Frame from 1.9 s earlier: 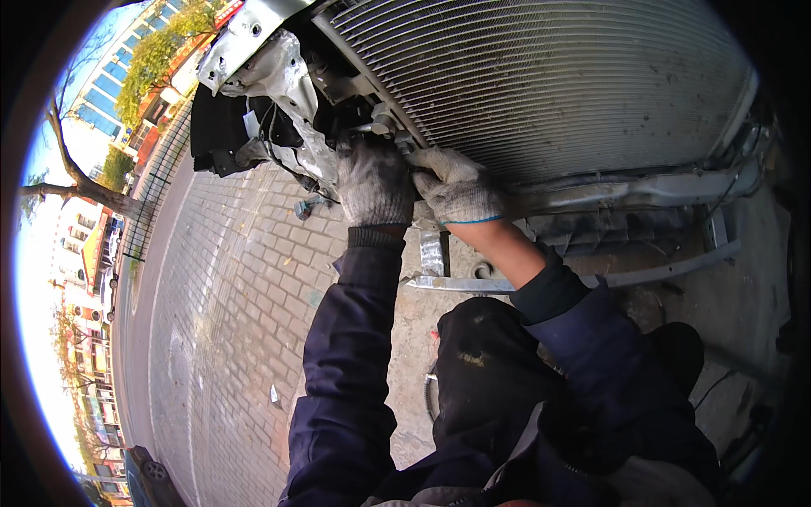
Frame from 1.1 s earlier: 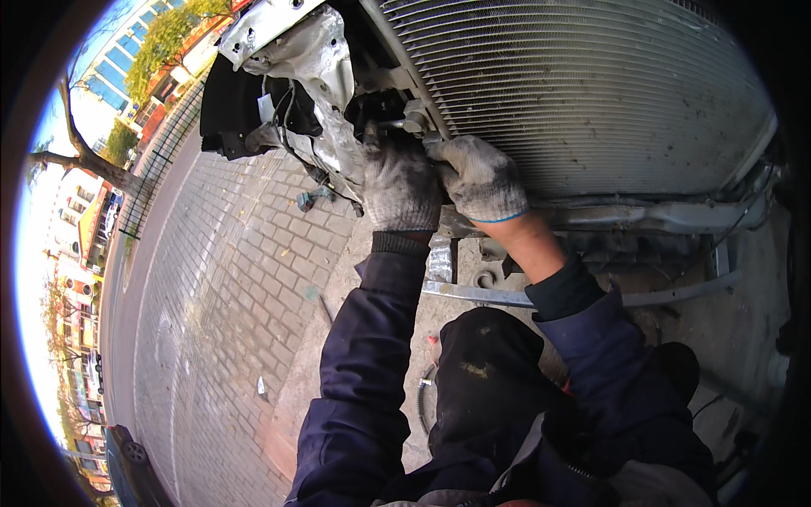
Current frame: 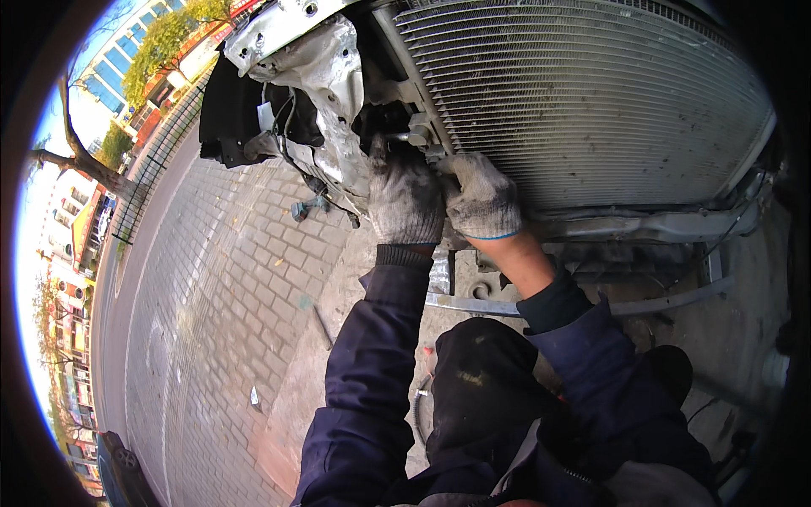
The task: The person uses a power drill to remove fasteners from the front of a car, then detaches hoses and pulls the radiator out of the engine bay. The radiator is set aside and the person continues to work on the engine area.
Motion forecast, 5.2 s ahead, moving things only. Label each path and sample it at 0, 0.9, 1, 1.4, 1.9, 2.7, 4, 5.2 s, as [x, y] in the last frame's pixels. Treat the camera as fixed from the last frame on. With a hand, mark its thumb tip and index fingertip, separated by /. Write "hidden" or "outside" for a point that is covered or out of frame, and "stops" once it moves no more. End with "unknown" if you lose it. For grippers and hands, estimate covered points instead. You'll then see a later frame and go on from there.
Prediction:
left hand: [428, 176]/[412, 153] [434, 166]/[424, 145] [433, 163]/[424, 145] [439, 163]/[427, 146] [431, 160]/[419, 150] [434, 168]/[425, 152] [437, 174]/[425, 157] [432, 166]/[427, 160]
right hand: [451, 183]/[443, 164] [459, 174]/[436, 162] [463, 172]/[437, 161] [466, 165]/[437, 159] [466, 165]/[436, 159] [454, 173]/[434, 166] [450, 172]/[442, 169] [462, 166]/[437, 160]

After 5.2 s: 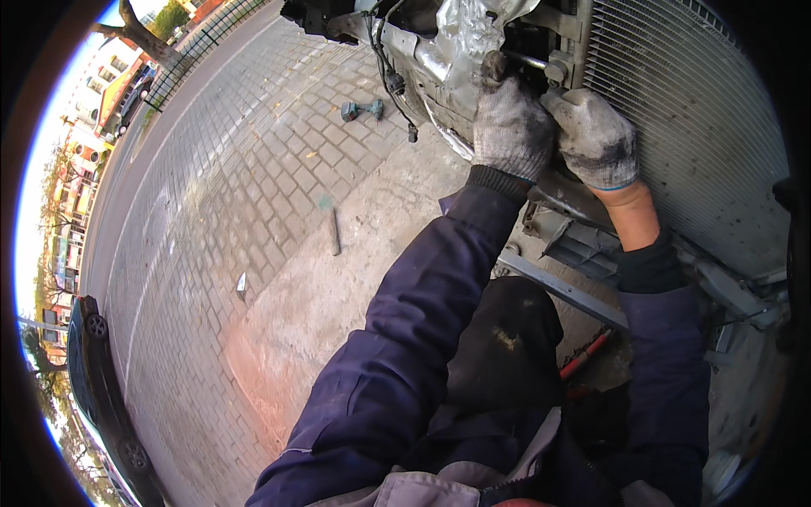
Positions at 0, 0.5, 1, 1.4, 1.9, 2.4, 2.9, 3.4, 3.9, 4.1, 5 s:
left hand: [536, 109]/[533, 101] [538, 101]/[533, 94] [540, 103]/[532, 88] [536, 102]/[530, 86] [541, 112]/[534, 96] [537, 117]/[534, 96] [565, 178]/[545, 134] [517, 148]/[542, 116] [494, 141]/[541, 114] [487, 138]/[541, 113] unknown
right hand: [570, 122]/[551, 104] [571, 123]/[554, 105] [570, 123]/[553, 106] [565, 123]/[551, 108] [563, 121]/[548, 105] [566, 122]/[553, 109] [555, 114]/[549, 105] stops

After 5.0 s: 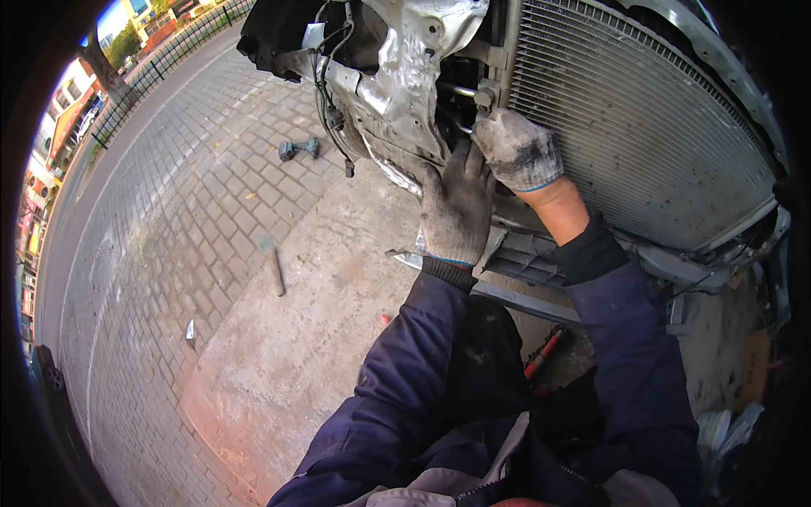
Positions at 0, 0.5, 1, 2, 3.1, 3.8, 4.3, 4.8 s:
grey cordless impact driver: hidden hidden hidden hidden hidden [393, 391] [383, 379] [342, 321]
right hand: [488, 136]/[479, 131] [483, 136]/[478, 131] [482, 138]/[478, 135] [477, 138]/[477, 134] [478, 135]/[473, 147] [510, 269]/[503, 271] [499, 278]/[493, 281] [472, 294]/[471, 273]

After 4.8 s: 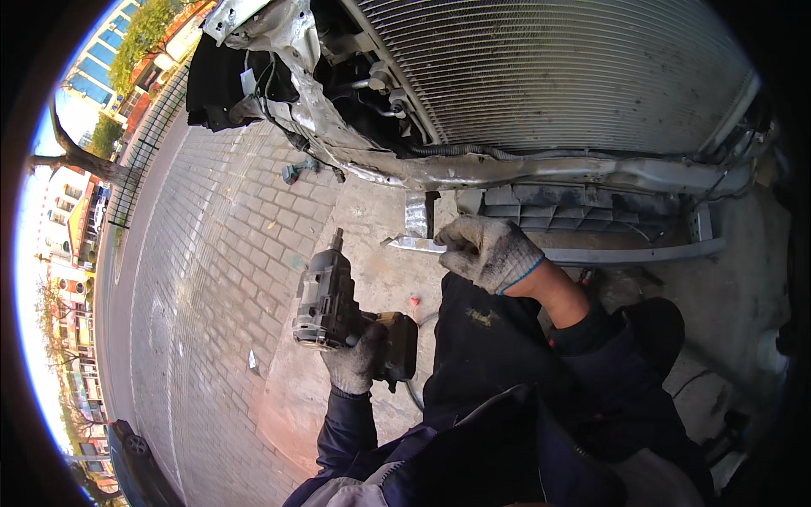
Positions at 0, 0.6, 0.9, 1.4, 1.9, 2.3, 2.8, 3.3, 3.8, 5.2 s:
grey cordless impact driver: [345, 317] [415, 224] [414, 205] [413, 195] [415, 191] [415, 190] [411, 190] [412, 190] [412, 194] [738, 289]
left hand: [374, 328]/[367, 317] [418, 213]/[430, 192] [411, 189]/[430, 170] [407, 179]/[427, 161] [414, 174]/[431, 160] [416, 173]/[430, 164] [414, 176]/[428, 161] [414, 176]/[428, 162] [402, 175]/[418, 157] [399, 83]/[381, 73]
right hand: [445, 264]/[443, 243] [509, 207]/[499, 200] [512, 198]/[505, 187] [510, 195]/[508, 180] [518, 188]/[512, 180] [514, 190]/[506, 185] [512, 191]/[501, 185] [509, 188]/[501, 184] [504, 191]/[499, 183] [721, 291]/[735, 255]

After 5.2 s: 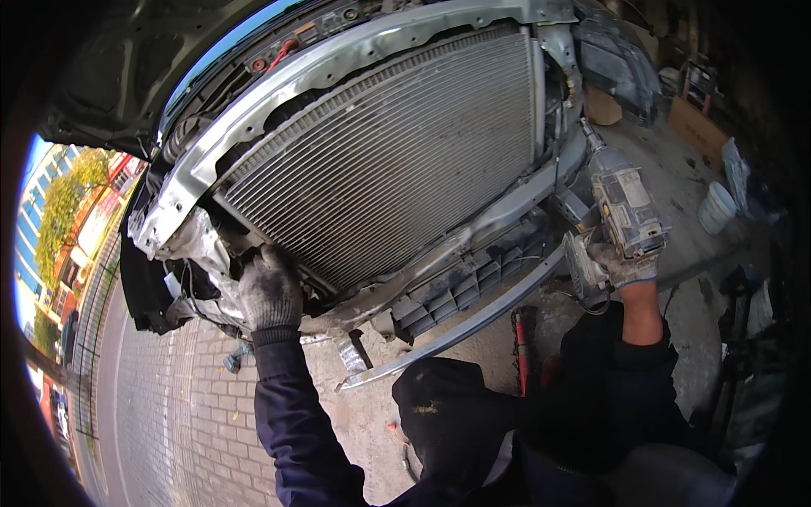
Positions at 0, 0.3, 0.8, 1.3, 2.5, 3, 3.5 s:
grey cordless impact driver: [617, 226] [633, 262] hidden hidden hidden hidden hidden
left hand: [289, 258]/[273, 254] [280, 256]/[272, 255] [285, 260]/[269, 249] [226, 87]/[237, 67] [262, 57]/[246, 76] [258, 69]/[237, 71] [253, 66]/[245, 61]
right hand: [604, 241]/[598, 208] [623, 276]/[631, 262] [607, 390]/[615, 388] [612, 354]/[618, 352] [640, 239]/[638, 218] [645, 246]/[645, 228] [647, 224]/[645, 198]

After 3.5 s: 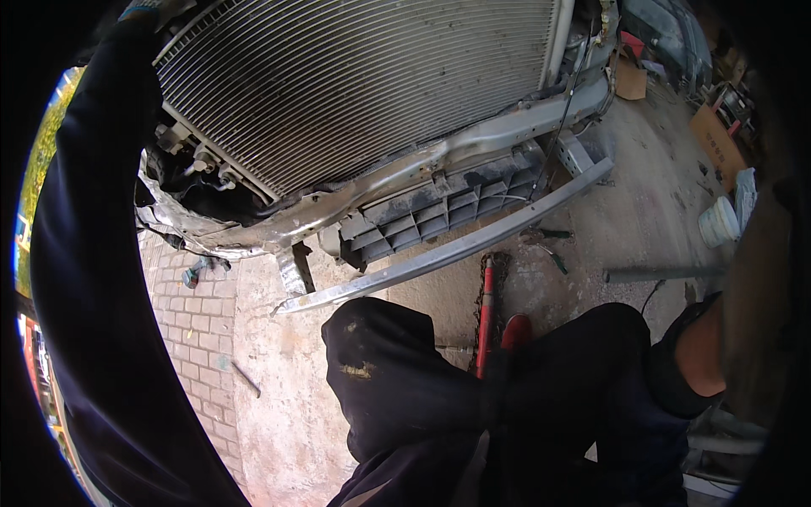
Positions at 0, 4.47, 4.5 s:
left hand: outside [169, 14]/outside [169, 13]/outside
right hand: [676, 194]/[676, 164] [433, 234]/[439, 223] [433, 240]/[439, 236]

